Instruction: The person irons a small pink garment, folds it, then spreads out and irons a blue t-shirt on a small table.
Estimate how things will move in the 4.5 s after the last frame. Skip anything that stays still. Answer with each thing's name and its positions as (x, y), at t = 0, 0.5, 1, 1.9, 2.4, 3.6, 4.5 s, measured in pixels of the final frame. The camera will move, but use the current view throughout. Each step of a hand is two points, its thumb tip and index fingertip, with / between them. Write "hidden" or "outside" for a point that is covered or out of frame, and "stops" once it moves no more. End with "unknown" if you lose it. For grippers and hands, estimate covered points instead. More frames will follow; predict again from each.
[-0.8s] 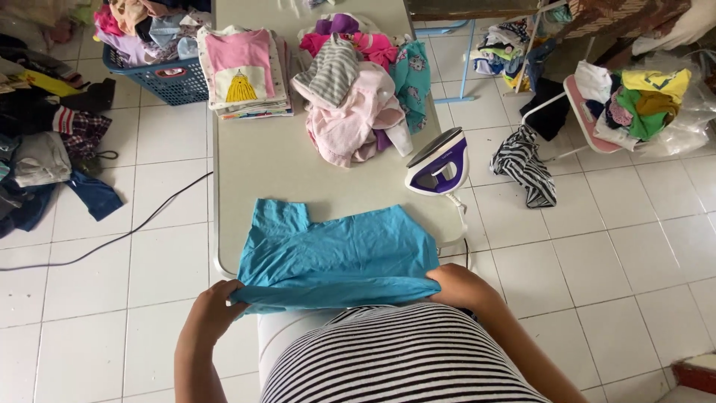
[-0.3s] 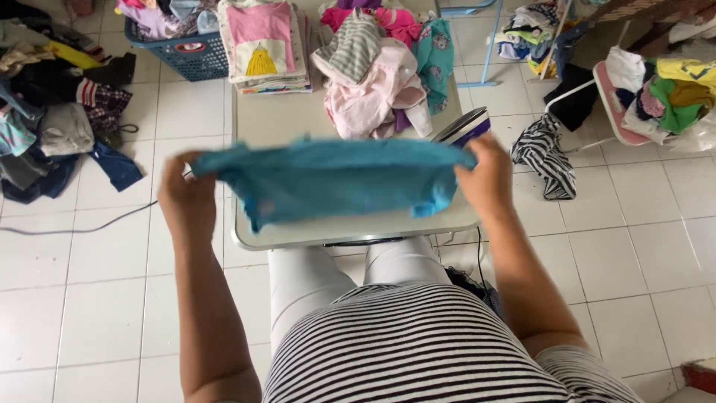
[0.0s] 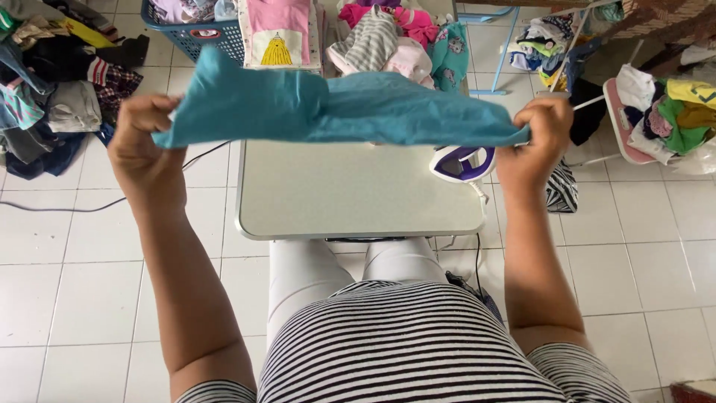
blue t-shirt: (341, 110) (347, 194) (355, 218) (345, 209) (361, 212) stops
purple and white iron: (463, 161) (463, 161) (463, 161) (463, 161) (463, 161) (447, 168) (386, 185)
left hand: (193, 119)/(176, 137) (267, 254)/(274, 254) (262, 286)/(273, 281) (287, 200)/(270, 180) (331, 199)/(321, 174) (333, 197)/(316, 173) (324, 194)/(311, 172)
right hand: (509, 111)/(518, 133) (448, 244)/(448, 239) (458, 281)/(459, 277) (379, 172)/(390, 149) (471, 176)/(516, 172) (458, 175)/(465, 175) (372, 183)/(372, 169)

